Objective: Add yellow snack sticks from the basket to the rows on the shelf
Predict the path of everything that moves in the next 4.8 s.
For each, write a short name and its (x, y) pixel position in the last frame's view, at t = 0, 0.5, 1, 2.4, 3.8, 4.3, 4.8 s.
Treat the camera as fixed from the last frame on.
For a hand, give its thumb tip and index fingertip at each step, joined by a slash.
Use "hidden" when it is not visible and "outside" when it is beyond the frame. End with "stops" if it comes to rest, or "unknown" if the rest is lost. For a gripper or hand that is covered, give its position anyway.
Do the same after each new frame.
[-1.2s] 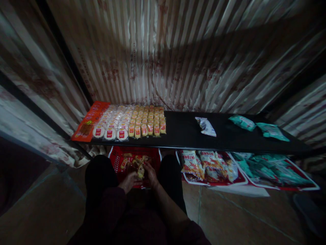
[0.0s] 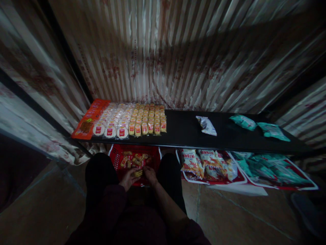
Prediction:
yellow snack stick packets: (137, 174) (136, 171) (136, 171) (140, 165) (166, 139) (168, 131) (166, 129)
left hand: (136, 170)/(137, 169) (132, 166)/(134, 166) (131, 166)/(134, 165) (141, 164)/(140, 163) (162, 146)/(163, 139) (163, 142)/(166, 134) (163, 142)/(166, 134)
right hand: (143, 167)/(142, 169) (140, 167)/(140, 171) (140, 166)/(141, 173) (144, 166)/(142, 167) (169, 142)/(167, 141) (170, 134)/(169, 134) (168, 131)/(168, 133)

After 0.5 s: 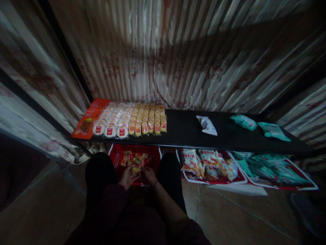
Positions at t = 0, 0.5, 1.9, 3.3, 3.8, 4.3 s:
yellow snack stick packets: (135, 171) (136, 170) (140, 165) (166, 139) (168, 131) (166, 128)
left hand: (132, 166)/(134, 165) (131, 165)/(134, 165) (141, 164)/(140, 163) (162, 146)/(164, 139) (163, 142)/(166, 134) (163, 142)/(166, 133)
right hand: (140, 166)/(140, 170) (140, 166)/(141, 173) (144, 166)/(142, 166) (169, 142)/(167, 141) (170, 133)/(169, 134) (168, 131)/(168, 132)

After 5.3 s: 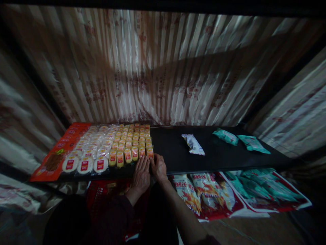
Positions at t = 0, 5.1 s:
left hand: (146, 171)/(150, 160) (118, 204)/(119, 202)

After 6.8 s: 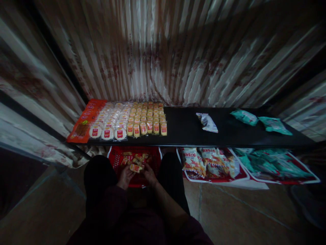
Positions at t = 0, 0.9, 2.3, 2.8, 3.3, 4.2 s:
yellow snack stick packets: (135, 168) (133, 170) (134, 169) (136, 166) (139, 167) (145, 162)
left hand: (130, 166)/(131, 165) (132, 168)/(132, 167) (133, 167)/(135, 166) (135, 166)/(137, 165) (134, 166)/(136, 164) (141, 162)/(142, 159)

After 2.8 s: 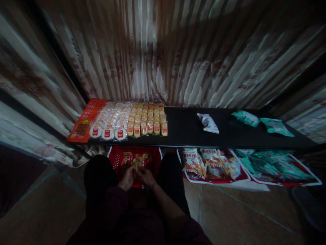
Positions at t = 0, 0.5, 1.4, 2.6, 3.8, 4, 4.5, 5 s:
yellow snack stick packets: (137, 166) (139, 167) (145, 162) (158, 135) stops
left hand: (135, 166)/(137, 166) (134, 166)/(136, 164) (142, 162)/(142, 160) (155, 140)/(157, 133) (155, 139)/(156, 132) stops
right hand: (136, 171)/(135, 172) (139, 169)/(138, 168) (146, 165)/(146, 161) (161, 138)/(161, 135) (161, 137)/(162, 129) stops

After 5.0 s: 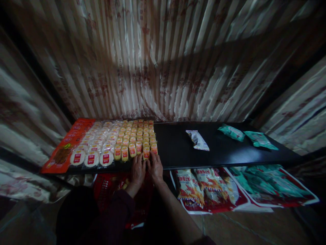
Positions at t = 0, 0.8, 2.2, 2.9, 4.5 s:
left hand: (144, 160)/(144, 154) (144, 162)/(144, 157) (143, 160)/(144, 159) (137, 185)/(143, 180) unknown
right hand: (149, 160)/(150, 151) (150, 161)/(149, 152) (150, 161)/(149, 153) (142, 185)/(139, 181) (129, 198)/(131, 199)

